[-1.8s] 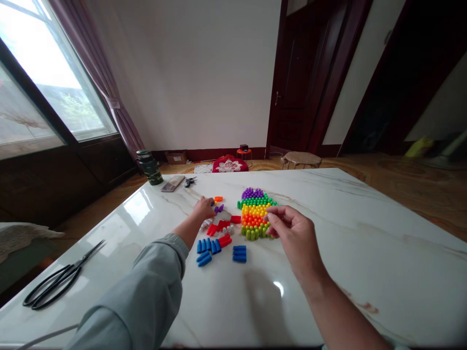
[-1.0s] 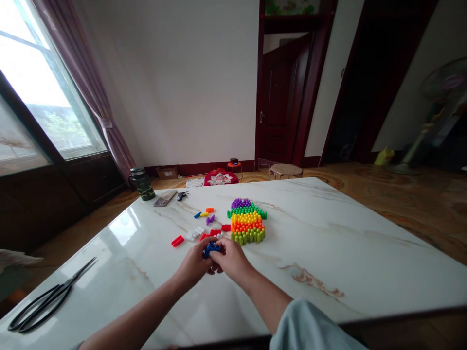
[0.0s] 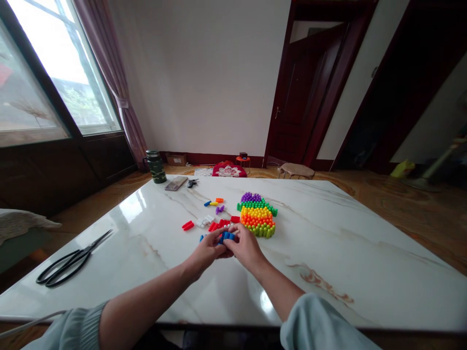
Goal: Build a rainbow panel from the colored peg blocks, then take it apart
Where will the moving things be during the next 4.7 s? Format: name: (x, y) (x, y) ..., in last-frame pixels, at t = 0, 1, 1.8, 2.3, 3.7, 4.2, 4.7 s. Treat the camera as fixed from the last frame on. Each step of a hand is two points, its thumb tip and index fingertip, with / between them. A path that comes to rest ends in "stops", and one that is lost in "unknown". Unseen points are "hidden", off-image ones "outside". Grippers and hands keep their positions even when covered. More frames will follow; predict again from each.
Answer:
blue peg block: (228, 236) (235, 238) (247, 241) (239, 238) hidden (240, 234) (240, 234)
blue peg block: hidden (221, 240) (223, 241) (224, 243) (230, 237) (251, 242) (247, 238)
blue three-peg block: (235, 251) (235, 251) (235, 251) (235, 251) (235, 251) (227, 255) (226, 257)
left hand: (234, 245)/(232, 229) (236, 241)/(228, 245) (232, 249)/(231, 241) (231, 249)/(231, 242) (234, 242)/(231, 238) (228, 262)/(234, 254) (225, 265)/(233, 255)
right hand: (226, 241)/(227, 233) (233, 242)/(232, 239) (251, 244)/(249, 242) (241, 238)/(241, 237) (232, 242)/(232, 240) (258, 240)/(254, 239) (250, 236)/(250, 234)

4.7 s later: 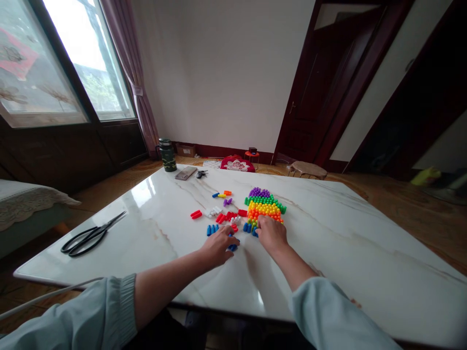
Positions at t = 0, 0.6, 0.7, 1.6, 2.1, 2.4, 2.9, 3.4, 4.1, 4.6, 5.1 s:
blue three-peg block: (233, 247) (234, 247) (236, 248) (253, 229) (269, 235) (267, 234) stops
blue peg block: (212, 229) (212, 229) (212, 229) (212, 229) (212, 229) (212, 229) (212, 229) (243, 232) (249, 226) (279, 230) (277, 233)
blue peg block: hidden hidden hidden hidden (217, 238) (214, 237) (214, 237) (221, 233) (234, 226) (227, 221) (229, 223)
left hand: (231, 255)/(240, 246) (231, 254)/(240, 241) (230, 250)/(238, 244) (234, 236)/(240, 233) (219, 251)/(221, 226) (216, 246)/(217, 226) (216, 245)/(218, 232) (242, 235)/(242, 232) (241, 229)/(239, 231) (234, 221)/(232, 223) (232, 229)/(234, 225)
right hand: (257, 230)/(257, 228) (244, 251)/(237, 243) (242, 254)/(236, 244) (255, 235)/(254, 234) (277, 237)/(270, 234) (276, 233)/(273, 233) (267, 241)/(265, 241) (237, 239)/(232, 230) (247, 231)/(245, 224) (281, 229)/(279, 226) (283, 236)/(282, 235)

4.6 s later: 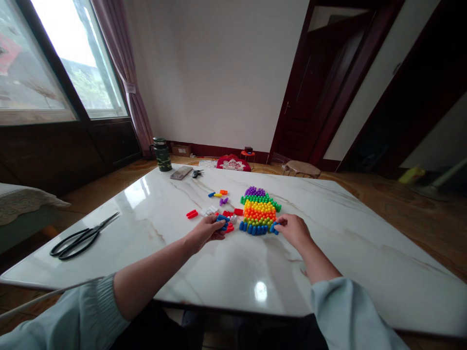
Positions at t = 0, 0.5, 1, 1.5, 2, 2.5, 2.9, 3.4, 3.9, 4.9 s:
blue peg block: (223, 220) (224, 222) (235, 226) (279, 211) (284, 231) stops
small blue peg block: hidden hidden (238, 234) (219, 233) (219, 233) (216, 235) (215, 237) (222, 243) (225, 238) (243, 227)
red peg block: (228, 228) (228, 228) (228, 228) (228, 228) (228, 228) (224, 238) (217, 225) stops
left hand: (229, 220)/(228, 222) (228, 228)/(230, 224) (238, 234)/(237, 226) (229, 218)/(225, 218) (216, 227)/(219, 224) (217, 243)/(220, 236) (212, 243)/(215, 238) (215, 249)/(214, 246) (226, 237)/(226, 232) (229, 250)/(236, 246)
right hand: (276, 227)/(274, 224) (278, 233)/(276, 233) (242, 233)/(243, 227) (279, 216)/(279, 213) (289, 232)/(283, 227) (277, 220)/(275, 218) (247, 236)/(243, 234) (222, 254)/(214, 242) (225, 229)/(229, 227) (245, 228)/(244, 226)

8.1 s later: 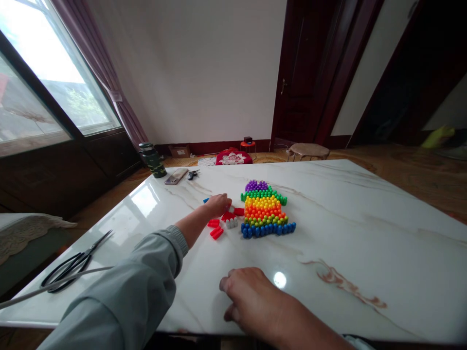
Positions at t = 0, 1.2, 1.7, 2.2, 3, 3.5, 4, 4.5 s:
single blue peg: (207, 200) (207, 200) (207, 200) (207, 200) (207, 200) (207, 200) (208, 198) (216, 204)
purple peg block: hidden (237, 223) (237, 231) (210, 214) (245, 189) stops
left hand: (226, 209)/(229, 208) (238, 227)/(239, 219) (238, 232)/(239, 227) (208, 210)/(210, 209) (243, 191)/(245, 189) (241, 188)/(242, 189) (203, 201)/(208, 198) (203, 204)/(213, 201)
right hand: (226, 320)/(228, 307) (238, 226)/(236, 223) (230, 232)/(234, 231) (327, 232)/(333, 229) (327, 236)/(329, 230) stops

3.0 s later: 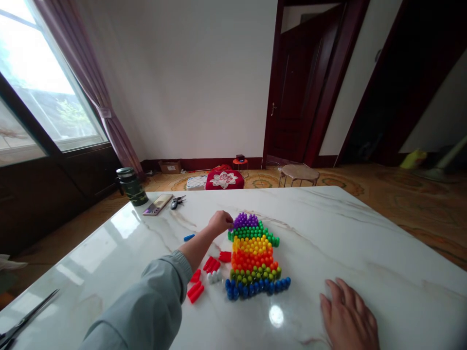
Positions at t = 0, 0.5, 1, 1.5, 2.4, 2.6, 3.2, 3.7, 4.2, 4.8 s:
single blue peg: (189, 237) (189, 237) (191, 237) (199, 247) (220, 275) (238, 303) (287, 268) (285, 268) (284, 268) hidden
left hand: (231, 227)/(233, 224) (229, 225)/(230, 225) (184, 242)/(191, 237) (184, 245)/(197, 239) (220, 282)/(222, 276) (235, 313)/(240, 299) (284, 268)/(290, 268) (283, 272)/(290, 279) (203, 327)/(216, 314) (181, 309)/(165, 284)
right hand: (327, 296)/(328, 284) (327, 296)/(328, 284) (328, 296)/(327, 284) (327, 296)/(327, 284) (327, 295)/(328, 283) (327, 295)/(327, 283) (328, 297)/(327, 284) (327, 296)/(328, 284) (328, 295)/(329, 283) (275, 303)/(270, 291)

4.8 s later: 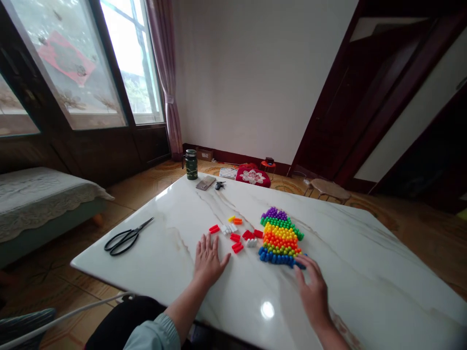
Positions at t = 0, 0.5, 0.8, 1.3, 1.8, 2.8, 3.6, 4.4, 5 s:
white peg block: (251, 243) (257, 242) (261, 241) (293, 271) (286, 265) stops
white peg block: (228, 228) (228, 228) (228, 228) (228, 228) (228, 228) hidden (277, 280) (292, 278) (302, 287)
right hand: (301, 266)/(298, 260) (250, 241)/(246, 239) (265, 243)/(263, 239) (296, 271)/(292, 269) (290, 266)/(287, 261) (225, 233)/(225, 226) (270, 279)/(273, 279) (297, 288)/(298, 280) (303, 283)/(295, 277)

